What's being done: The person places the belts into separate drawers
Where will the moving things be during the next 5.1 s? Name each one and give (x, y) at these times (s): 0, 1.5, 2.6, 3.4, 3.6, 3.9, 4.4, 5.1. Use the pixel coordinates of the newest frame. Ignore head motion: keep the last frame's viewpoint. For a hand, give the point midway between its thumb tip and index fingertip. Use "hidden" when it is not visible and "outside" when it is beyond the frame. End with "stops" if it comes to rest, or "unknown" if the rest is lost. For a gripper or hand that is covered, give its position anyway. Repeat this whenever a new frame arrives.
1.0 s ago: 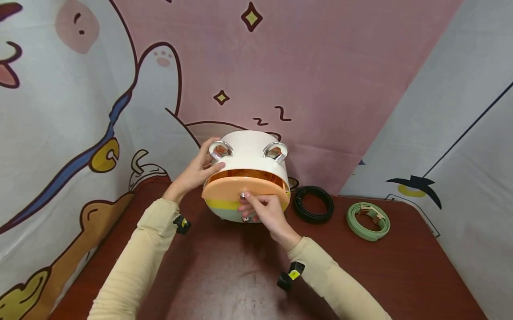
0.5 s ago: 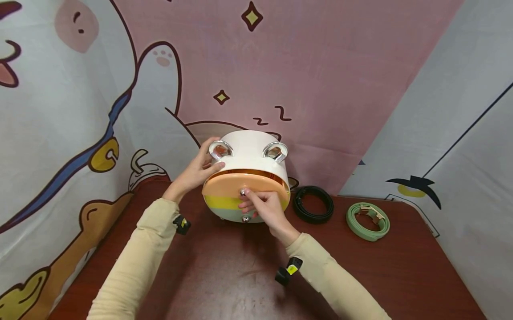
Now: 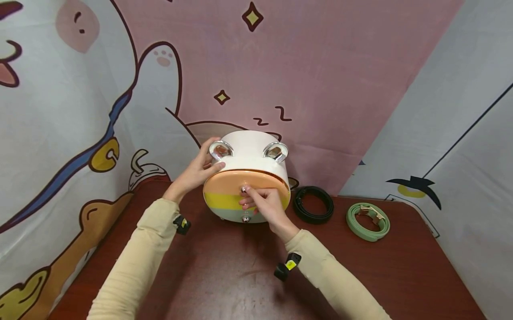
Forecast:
yellow drawer: (237, 202) (237, 202) (237, 202) (247, 200) (248, 200) (248, 202) (249, 204) (246, 206)
right hand: (248, 191) (255, 203) (249, 208) (249, 206) (249, 205) (249, 209) (249, 211) (249, 216)

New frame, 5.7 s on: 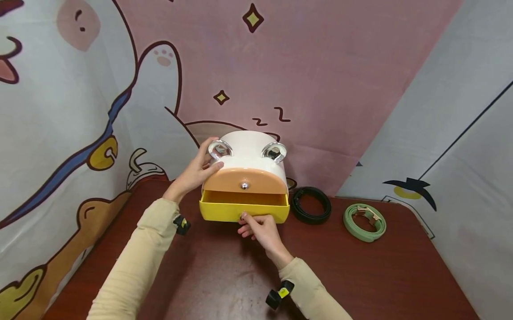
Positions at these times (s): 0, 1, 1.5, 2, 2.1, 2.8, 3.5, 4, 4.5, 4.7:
yellow drawer: (244, 206) (244, 209) (243, 211) (243, 213) (243, 213) (243, 215) (243, 217) (243, 217) stops
right hand: (246, 220) (245, 226) (244, 230) (243, 234) (243, 234) (244, 239) (243, 241) (242, 241) (242, 247) (243, 249)

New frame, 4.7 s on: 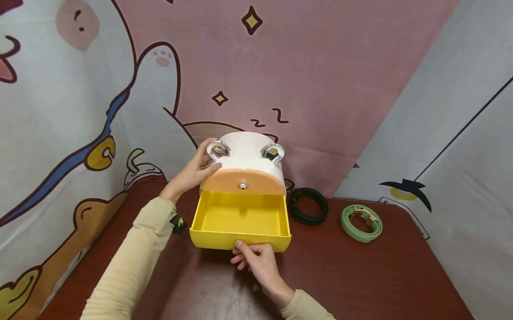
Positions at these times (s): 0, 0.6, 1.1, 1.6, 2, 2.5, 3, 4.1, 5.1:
right hand: (241, 249) (240, 254) (242, 260) (260, 278) (281, 272) (306, 248) (317, 232) (330, 212) (329, 210)

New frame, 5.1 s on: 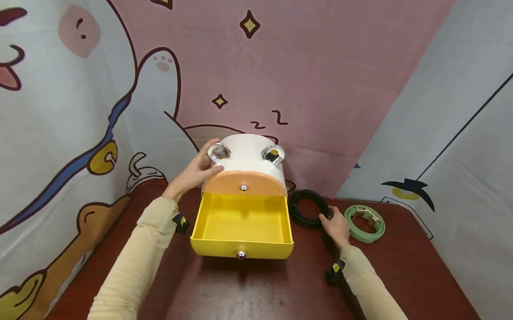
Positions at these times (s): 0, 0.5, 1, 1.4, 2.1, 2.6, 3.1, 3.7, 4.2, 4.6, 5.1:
coiled black belt: (309, 209) (307, 213) (306, 221) (307, 224) (309, 223) (311, 221) (315, 221) (320, 221) (318, 226) (307, 227) (285, 230)
right hand: (331, 210) (329, 213) (328, 216) (328, 218) (332, 217) (334, 214) (342, 213) (349, 209) (341, 206) (328, 204) (302, 203)

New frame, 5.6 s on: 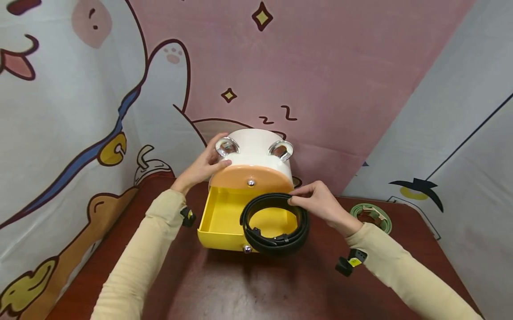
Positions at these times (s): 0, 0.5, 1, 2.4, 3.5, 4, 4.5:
coiled black belt: (275, 224) (265, 215) (255, 214) (251, 216) stops
right hand: (294, 200) (286, 196) (279, 200) (274, 200) (281, 208) (272, 220) (265, 235)

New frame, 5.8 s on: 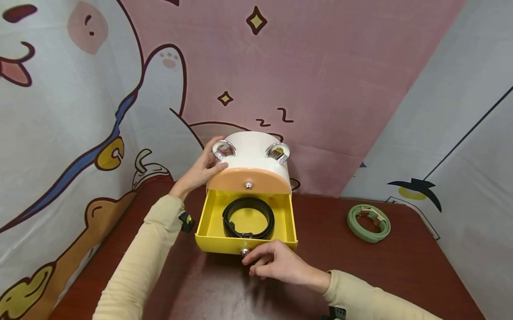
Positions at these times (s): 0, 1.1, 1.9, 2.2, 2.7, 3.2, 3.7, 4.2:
right hand: (254, 269) (246, 269) (246, 255) (246, 254) (247, 253) (247, 250) (249, 245) (248, 240)

